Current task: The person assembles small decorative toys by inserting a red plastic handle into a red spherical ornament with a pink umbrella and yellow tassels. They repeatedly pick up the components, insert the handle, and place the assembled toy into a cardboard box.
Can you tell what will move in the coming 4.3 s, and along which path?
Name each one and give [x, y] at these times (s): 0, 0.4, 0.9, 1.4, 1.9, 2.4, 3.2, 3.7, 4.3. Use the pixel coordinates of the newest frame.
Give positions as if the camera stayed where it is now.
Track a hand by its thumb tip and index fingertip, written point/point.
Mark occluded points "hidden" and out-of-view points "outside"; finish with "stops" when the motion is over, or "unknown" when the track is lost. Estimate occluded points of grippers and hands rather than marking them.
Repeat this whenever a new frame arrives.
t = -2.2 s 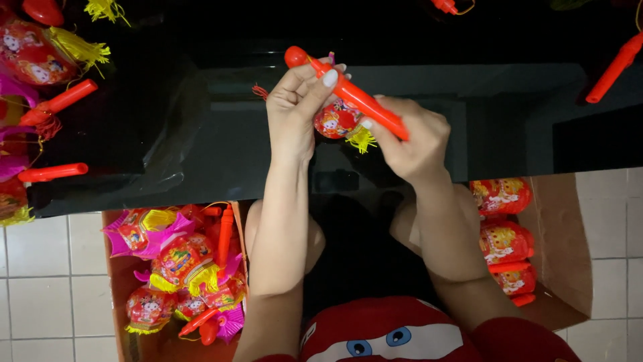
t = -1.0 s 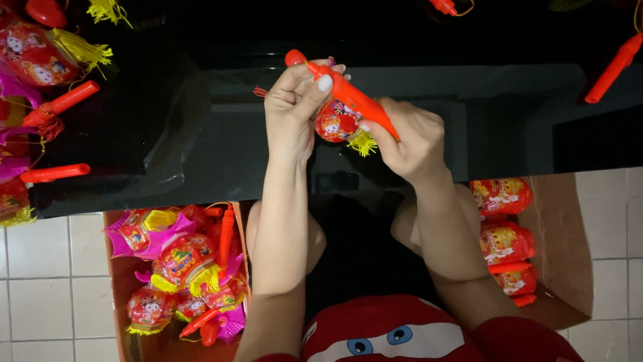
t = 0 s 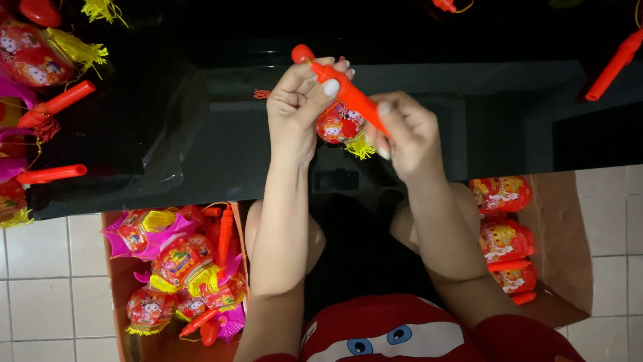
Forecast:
red toy lantern with pink roof and yellow tassels: [339, 124] [339, 124] [339, 124] [339, 124] [350, 132] [398, 131] [348, 117] [351, 119] [357, 101]
red plastic handle tube: [358, 102] [360, 104] [357, 105] [361, 111] [435, 118] [510, 97] [458, 91] [422, 107] [405, 81]
left hand: [336, 86]/[330, 62] [340, 88]/[332, 68] [341, 93]/[334, 70] [358, 104]/[348, 74] [337, 157]/[316, 79] [392, 163]/[375, 64] [331, 112]/[326, 52] [341, 121]/[329, 56] [331, 95]/[313, 38]
right hand: [382, 107]/[365, 108] [362, 121]/[363, 104] [363, 121]/[363, 110] [364, 123]/[360, 109] [446, 128]/[416, 122] [535, 104]/[467, 128] [471, 101]/[430, 113] [437, 105]/[403, 126] [378, 127]/[389, 91]

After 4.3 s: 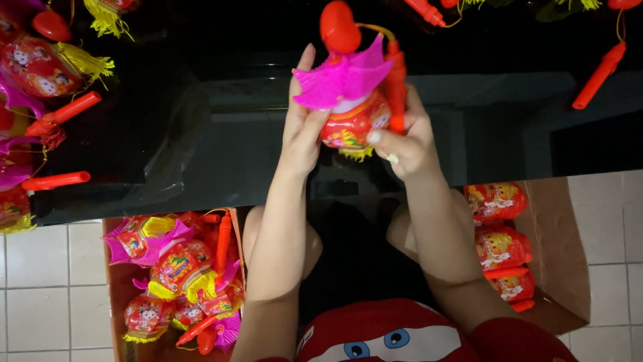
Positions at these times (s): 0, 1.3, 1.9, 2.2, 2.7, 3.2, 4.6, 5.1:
red toy lantern with pink roof and yellow tassels: [350, 109] [392, 83] [310, 115] [314, 129] [298, 121] stops
red plastic handle tube: [396, 90] [446, 77] [403, 84] [401, 93] [403, 98] [384, 120] [381, 99] [381, 98]
left hand: [326, 104]/[309, 51] [359, 139]/[329, 57] [335, 130]/[274, 85] [342, 141]/[287, 112] [395, 114]/[374, 90] [360, 92]/[351, 61] [352, 84]/[359, 70] [345, 84]/[355, 66]
right hand: [371, 134]/[381, 101] [399, 125]/[410, 79] [405, 93]/[401, 96] [405, 103]/[401, 101] [408, 103]/[399, 94] [389, 117]/[375, 117] [406, 106]/[401, 133] [405, 104]/[404, 116]

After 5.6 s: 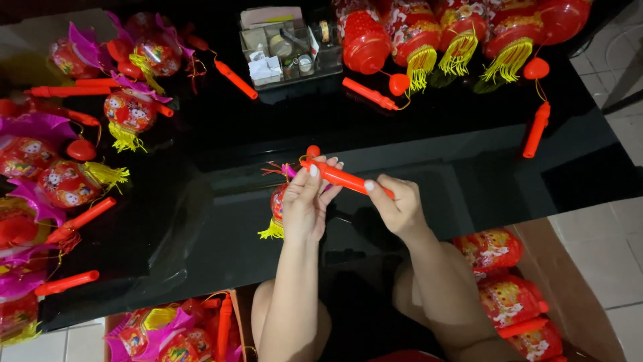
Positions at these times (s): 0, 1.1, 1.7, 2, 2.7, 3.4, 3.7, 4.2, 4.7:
red plastic handle tube: [348, 180] [350, 178] [349, 176] [347, 176] [344, 174] [347, 176] [344, 177] [342, 178] [273, 254]
left hand: [314, 169]/[323, 156] [319, 171]/[323, 155] [319, 168]/[325, 154] [306, 165]/[314, 153] [306, 167]/[313, 153] [304, 167]/[312, 153] [302, 169]/[309, 154] [308, 167]/[316, 153] [320, 158]/[324, 144]
right hand: [367, 181]/[385, 207] [373, 172]/[392, 208] [376, 169]/[387, 203] [358, 186]/[369, 181] [366, 179]/[363, 185] [361, 187]/[366, 176] [357, 194]/[364, 169] [357, 183]/[364, 171] [340, 181]/[342, 187]

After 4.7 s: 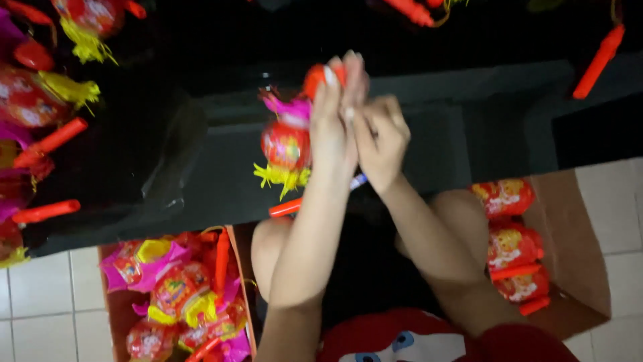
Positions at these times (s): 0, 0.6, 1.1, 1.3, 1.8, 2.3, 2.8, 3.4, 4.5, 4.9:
red toy lantern with pink roof and yellow tassels: [286, 141] [276, 132] [305, 137] [306, 136] [307, 135] [312, 130] [319, 131] [319, 149] [318, 151] [319, 140]
red plastic handle tube: [285, 208] [285, 208] [285, 208] [285, 208] [302, 191] [374, 102] [375, 50] [394, 80] [359, 97] [355, 98]
blue and white battery: [358, 181] [358, 181] [349, 125] [355, 111] stops
blue and white battery: hidden hidden hidden hidden hidden hidden [356, 79] [312, 67] stops
left hand: [332, 79]/[337, 61] [309, 58]/[322, 46] [258, 63]/[277, 47] [257, 64]/[276, 52] [255, 67]/[275, 51] [259, 65]/[275, 50] [288, 67]/[303, 55] [294, 67]/[307, 54] [294, 79]/[309, 65] [293, 83]/[302, 64]
right hand: [357, 110]/[358, 119] [345, 152]/[343, 139] [347, 130]/[352, 119] [306, 192]/[306, 185] [308, 198]/[305, 181] [395, 110]/[373, 86] [362, 64]/[370, 45] [372, 88]/[384, 68] [352, 117]/[362, 101] [354, 122]/[359, 146]

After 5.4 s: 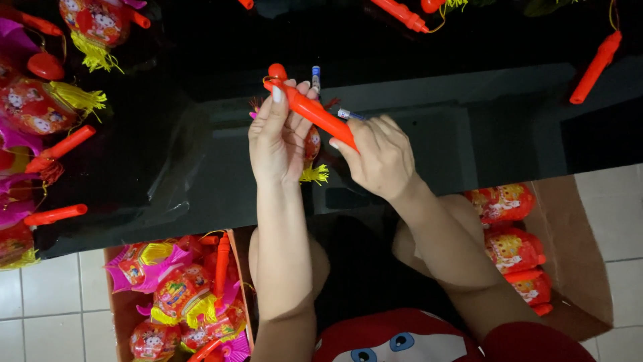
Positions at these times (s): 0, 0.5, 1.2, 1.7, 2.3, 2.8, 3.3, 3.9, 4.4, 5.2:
red toy lantern with pink roof and yellow tassels: [311, 145] [311, 145] [311, 145] [311, 145] [311, 145] [311, 145] [297, 170] [195, 320] [187, 361] [208, 358]
red plastic handle tube: [327, 121] [329, 117] [342, 117] [342, 117] [341, 124] [336, 123] [346, 136] [218, 232] [175, 350] [200, 343]
left hand: [280, 91]/[292, 79] [282, 93]/[293, 77] [290, 97]/[299, 78] [295, 99]/[304, 79] [291, 99]/[301, 79] [308, 100]/[315, 80] [281, 148]/[272, 133] [238, 343]/[184, 297] [191, 355]/outside [69, 212]/[57, 224]
right hand: [336, 139]/[345, 125] [343, 135]/[344, 113] [349, 131]/[354, 112] [362, 123]/[362, 108] [335, 144]/[357, 112] [332, 139]/[344, 114] [364, 149]/[350, 130] [239, 258]/[214, 259] [216, 344]/[181, 338] [239, 314]/[221, 304]

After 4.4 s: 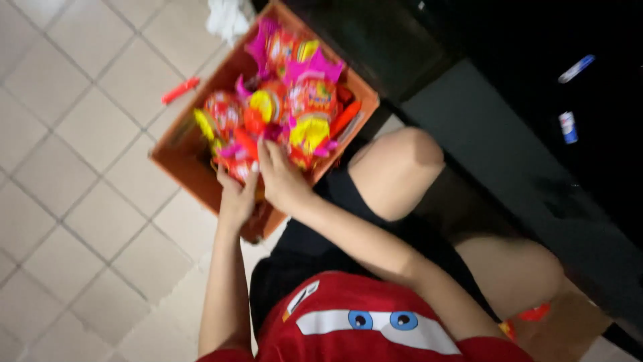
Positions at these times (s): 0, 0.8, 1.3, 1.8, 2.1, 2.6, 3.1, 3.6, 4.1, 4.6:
red toy lantern with pink roof and yellow tassels: [244, 161] [257, 176] [264, 184] stops
red plastic handle tube: [248, 144] [269, 160] [281, 169] stops
red toy lantern with pink roof and handle: hidden outside outside outside [424, 25] stops
red toy lantern with pink roof and handle: hidden hidden hidden hidden outside outside outside outside outside [634, 130]
left hand: [260, 160]/[223, 159] outside outside unknown
right hand: [270, 173]/[259, 141] [394, 173]/[390, 152] [473, 166]/[468, 143] [587, 126]/outside [630, 119]/outside outside outside outside outside outside

